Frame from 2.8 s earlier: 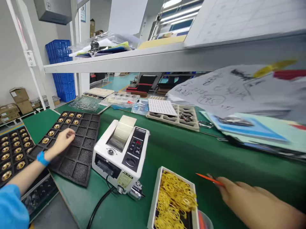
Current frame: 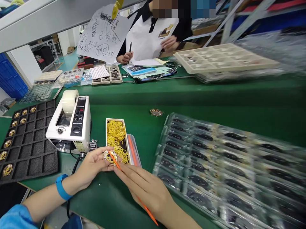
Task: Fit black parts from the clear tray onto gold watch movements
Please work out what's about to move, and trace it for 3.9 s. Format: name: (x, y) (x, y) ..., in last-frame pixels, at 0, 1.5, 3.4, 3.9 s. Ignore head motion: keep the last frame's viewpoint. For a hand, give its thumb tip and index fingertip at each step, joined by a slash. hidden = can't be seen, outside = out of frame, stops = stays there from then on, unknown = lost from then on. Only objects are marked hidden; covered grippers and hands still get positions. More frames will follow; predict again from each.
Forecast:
gold watch case with movement: (110, 157) (112, 164) (107, 159) (107, 156)
orange plastic stick: (134, 190) (127, 172) hidden (150, 153)
left hand: (115, 160)/(115, 149) (115, 173)/(119, 155) (113, 162)/(112, 153) (112, 160)/(114, 148)
right hand: (126, 176)/(111, 170) (120, 162)/(117, 163) unknown

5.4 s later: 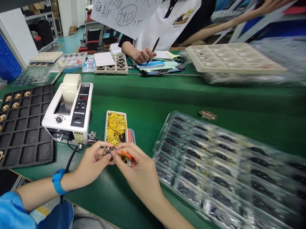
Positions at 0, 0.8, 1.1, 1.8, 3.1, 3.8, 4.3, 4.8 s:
gold watch case with movement: (108, 152) (111, 155) (111, 159) (110, 157) (106, 158) (107, 157) (104, 159) (104, 158)
orange plastic stick: (127, 156) (124, 164) (122, 167) (130, 189) (129, 174) (133, 169) (127, 178) (131, 173)
black watch dial: (109, 151) hidden hidden (112, 154) hidden (106, 153) stops
left hand: (118, 154)/(115, 148) (105, 153)/(111, 157) (104, 155)/(109, 161) (117, 157)/(108, 156) (109, 162)/(116, 154) (113, 152)/(105, 150) (111, 163)/(108, 157) (112, 164)/(112, 153)
right hand: (114, 151)/(114, 157) (120, 155)/(113, 159) (118, 159)/(110, 160) (113, 172)/(104, 167) (114, 159)/(110, 156) (118, 155)/(114, 157) (114, 161)/(111, 169) (113, 159)/(119, 175)

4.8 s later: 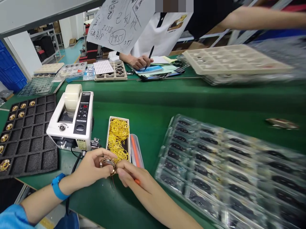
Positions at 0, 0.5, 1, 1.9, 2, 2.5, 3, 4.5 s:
gold watch case with movement: (108, 165) (109, 164) (111, 158) (122, 152) (120, 151) (114, 158) (111, 163) (110, 168)
orange plastic stick: (137, 182) (136, 181) (146, 169) (149, 166) (145, 164) (138, 160) (135, 167) (129, 172)
piece of clear tape: hidden hidden hidden (67, 145) (78, 155) (117, 164) (116, 167) (113, 174)
left hand: (117, 172)/(116, 161) (121, 170)/(112, 155) (112, 158)/(108, 160) (68, 143)/(66, 152) (75, 145)/(73, 152) (116, 158)/(106, 167) (114, 164)/(108, 171) (129, 180)/(128, 170)
right hand: (117, 166)/(125, 183) (119, 166)/(125, 184) (121, 157)/(128, 176) (127, 161)/(125, 164) (127, 162)/(124, 165) (129, 159)/(129, 172) (126, 161)/(126, 173) (122, 170)/(113, 172)

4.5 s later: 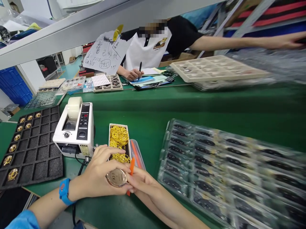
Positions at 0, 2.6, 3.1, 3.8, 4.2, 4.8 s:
gold watch case with movement: (116, 177) (151, 121) stops
gold watch case with movement: (38, 115) (42, 121) (34, 116) (114, 159) (113, 159) (112, 160)
orange plastic stick: (131, 174) hidden hidden (179, 168) (154, 181) (138, 195)
left hand: (132, 183)/(130, 172) (42, 120)/(40, 119) (36, 111)/(35, 110) (116, 157)/(118, 151) (112, 157)/(115, 153) (112, 157)/(114, 154)

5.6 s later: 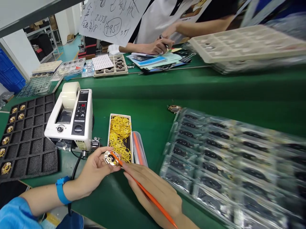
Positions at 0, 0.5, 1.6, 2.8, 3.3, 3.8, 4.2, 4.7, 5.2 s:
gold watch case with movement: (111, 158) (111, 158) (121, 180) (114, 178) (118, 168) (119, 171) (108, 158) (103, 153) (103, 153)
orange plastic stick: (144, 190) (127, 193) (141, 178) (163, 184) (131, 178) (134, 177) (145, 168) (134, 167) (252, 211)
left hand: (118, 163)/(114, 150) (119, 168)/(115, 150) (130, 194)/(132, 175) (129, 188)/(120, 179) (122, 181)/(124, 160) (119, 181)/(126, 159) (111, 168)/(113, 148) (106, 159)/(106, 145) (107, 161)/(103, 144)
right hand: (128, 172)/(119, 169) (125, 183)/(111, 171) (128, 168)/(132, 176) (145, 170)/(144, 179) (128, 169)/(125, 170) (128, 173)/(125, 180) (137, 164)/(131, 166) (138, 163)/(131, 165) (244, 203)/(221, 193)

